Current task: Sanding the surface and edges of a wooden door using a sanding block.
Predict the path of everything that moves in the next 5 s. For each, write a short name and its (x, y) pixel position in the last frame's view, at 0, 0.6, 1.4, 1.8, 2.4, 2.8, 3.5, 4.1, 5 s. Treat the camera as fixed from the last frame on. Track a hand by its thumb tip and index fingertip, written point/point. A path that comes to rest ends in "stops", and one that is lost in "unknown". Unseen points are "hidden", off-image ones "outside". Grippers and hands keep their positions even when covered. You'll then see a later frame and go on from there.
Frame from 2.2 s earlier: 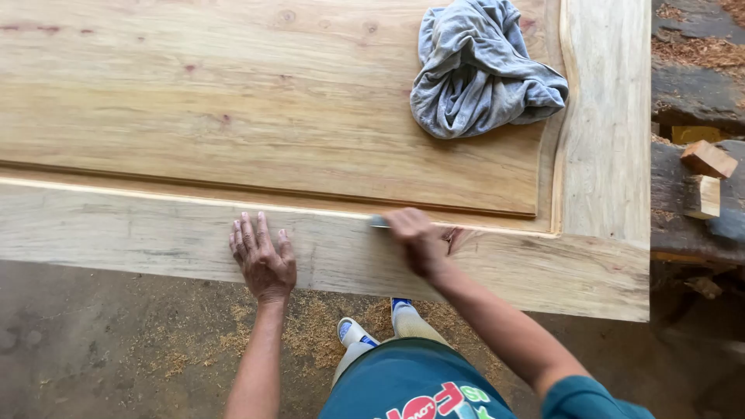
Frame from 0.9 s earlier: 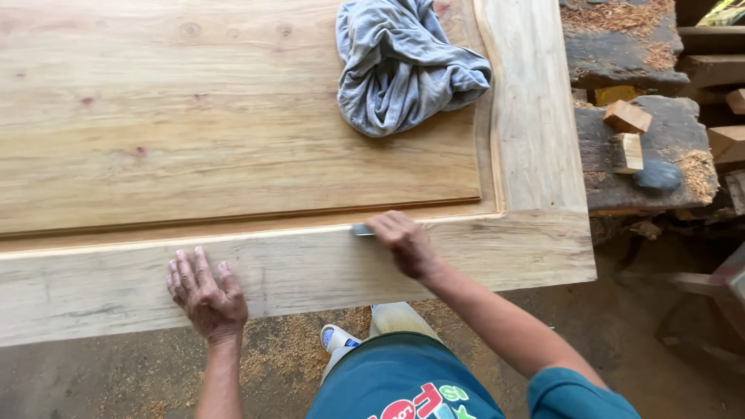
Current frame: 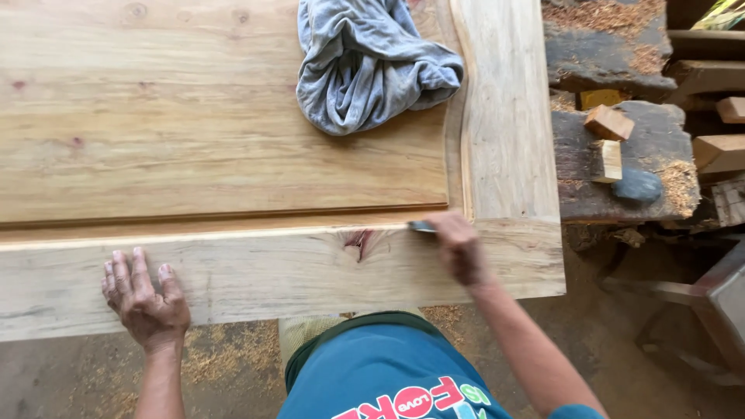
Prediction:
small grey sanding block: (424, 226) (394, 231) (408, 231) (373, 249) (231, 259) (239, 262) (260, 252) (302, 251) (364, 245)
left hand: (161, 266)/(138, 253) (164, 266)/(142, 253) (159, 270)/(135, 256) (308, 265)/(277, 223) (215, 273)/(219, 261) (231, 286)/(219, 261) (258, 272)/(259, 242) (295, 259)/(307, 233) (367, 252)/(378, 230)
right hand: (431, 221)/(419, 215) (404, 229)/(395, 221) (415, 229)/(405, 221) (386, 244)/(374, 245) (416, 243)/(412, 226) (394, 246)/(387, 226) (412, 250)/(411, 225) (414, 244)/(414, 220) (466, 246)/(468, 221)

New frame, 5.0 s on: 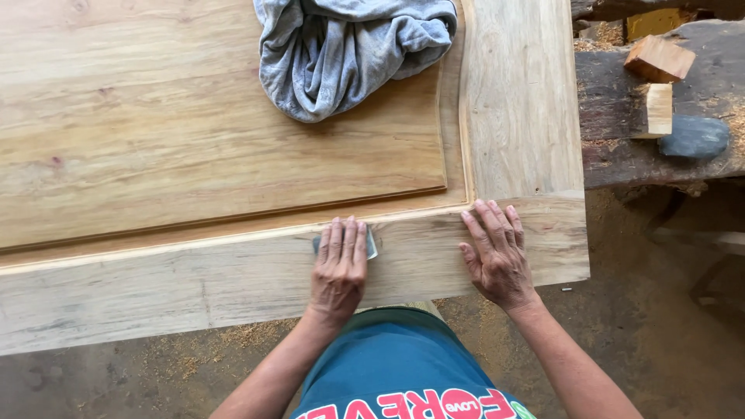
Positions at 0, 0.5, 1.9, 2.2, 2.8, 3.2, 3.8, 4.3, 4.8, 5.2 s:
small grey sanding block: (347, 243) (357, 235) (408, 226) (437, 219) (340, 245) (269, 249) (252, 258) (339, 237) (344, 241) (329, 241)
left hand: (352, 250)/(362, 225) (360, 241)/(372, 216) (418, 234)/(427, 207) (445, 226)/(455, 201) (344, 239)/(351, 218) (274, 252)/(283, 228) (254, 259)/(262, 234) (350, 234)/(356, 213) (353, 242)/(361, 219) (335, 243)/(344, 219)
right hand: (463, 242)/(464, 212) (467, 239)/(469, 208) (539, 252)/(557, 204) (538, 243)/(540, 199) (450, 243)/(453, 206) (391, 256)/(386, 223) (369, 253)/(365, 222) (443, 253)/(450, 218) (467, 247)/(479, 216) (473, 246)/(482, 216)

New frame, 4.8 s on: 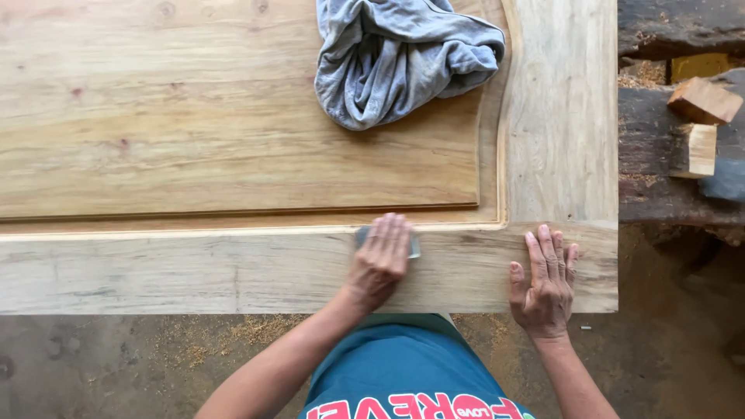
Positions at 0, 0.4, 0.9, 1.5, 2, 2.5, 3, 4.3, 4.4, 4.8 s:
small grey sanding block: (389, 242) (375, 240) (433, 238) (433, 237) (340, 238) (299, 236) (270, 236) (299, 226) (328, 225) (443, 227)
left hand: (398, 244)/(408, 223) (379, 243)/(391, 221) (440, 245)/(453, 223) (442, 242)/(452, 221) (346, 218)/(353, 238) (310, 237)/(314, 217) (275, 237)/(287, 216) (294, 231)/(310, 222) (329, 229)/(340, 223) (455, 230)/(461, 218)
right hand: (512, 262)/(527, 233) (518, 262)/(531, 233) (520, 262)/(531, 233) (523, 263)/(529, 231) (522, 261)/(531, 233) (520, 259)/(530, 230) (413, 251)/(417, 221) (469, 239)/(483, 215) (470, 240)/(483, 216) (483, 244)/(491, 221)

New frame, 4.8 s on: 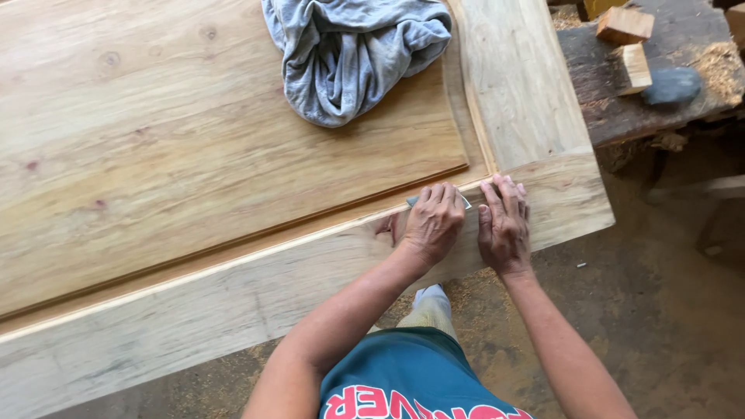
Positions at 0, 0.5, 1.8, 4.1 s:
small grey sanding block: (440, 203) (344, 240) (419, 211) (340, 229)
left hand: (451, 202)/(453, 189) (349, 241)/(361, 222) (420, 209)/(428, 193) (360, 227)/(359, 208)
right hand: (482, 205)/(482, 182) (526, 200)/(518, 178) (523, 201)/(525, 175) (491, 204)/(486, 174)

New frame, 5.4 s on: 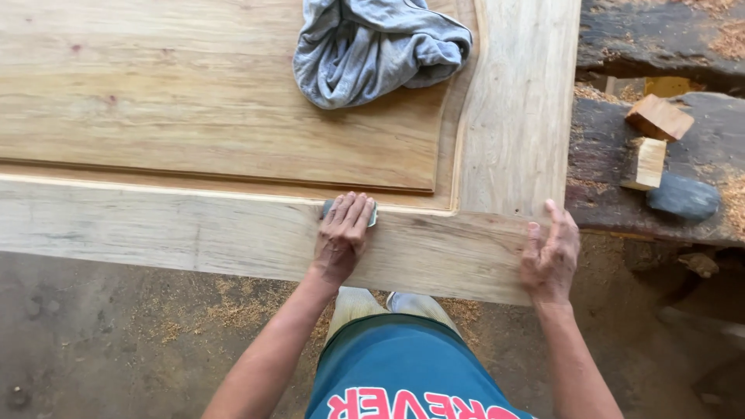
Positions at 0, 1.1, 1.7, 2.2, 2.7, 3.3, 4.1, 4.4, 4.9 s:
small grey sanding block: (349, 213) (395, 212) (347, 232) (357, 223) (375, 230) (446, 226) (441, 216) (447, 191) (441, 211)
left hand: (367, 215)/(374, 198) (403, 216)/(414, 201) (354, 243)/(368, 219) (370, 225)/(375, 212) (380, 217)/(386, 219) (446, 228)/(445, 208) (441, 221)/(437, 203) (445, 197)/(441, 178) (439, 210)/(438, 191)
right hand: (533, 223)/(548, 201) (530, 215)/(551, 190) (451, 216)/(447, 192) (445, 237)/(447, 207) (456, 198)/(458, 168) (455, 150)/(463, 106) (467, 138)/(466, 109) stops

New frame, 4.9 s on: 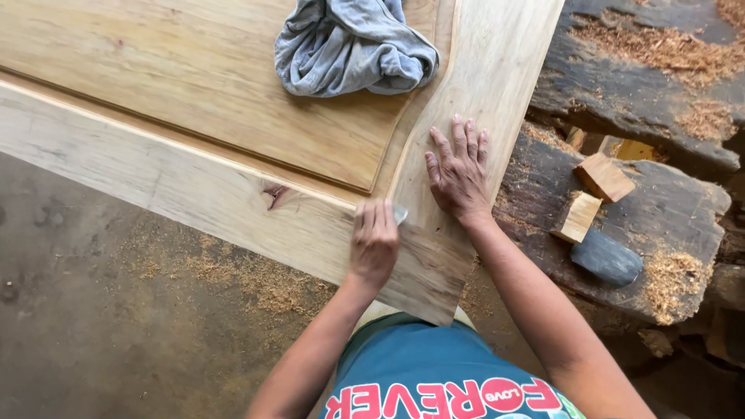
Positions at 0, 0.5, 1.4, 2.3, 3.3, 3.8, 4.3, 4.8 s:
small grey sanding block: (388, 215) (372, 226) (375, 218) (385, 208) (351, 233) (378, 235) (401, 201) (394, 220)
left hand: (386, 214)/(390, 196) (371, 226)/(378, 211) (370, 217)/(374, 206) (381, 208)/(390, 195) (349, 238)/(355, 219) (382, 236)/(384, 216) (403, 197)/(399, 180) (397, 224)/(392, 210)
right hand: (428, 154)/(436, 128) (430, 155)/(436, 130) (433, 153)/(439, 130) (432, 153)/(439, 130) (388, 258)/(379, 228) (411, 173)/(401, 150) (451, 179)/(455, 149) (450, 180)/(452, 151)

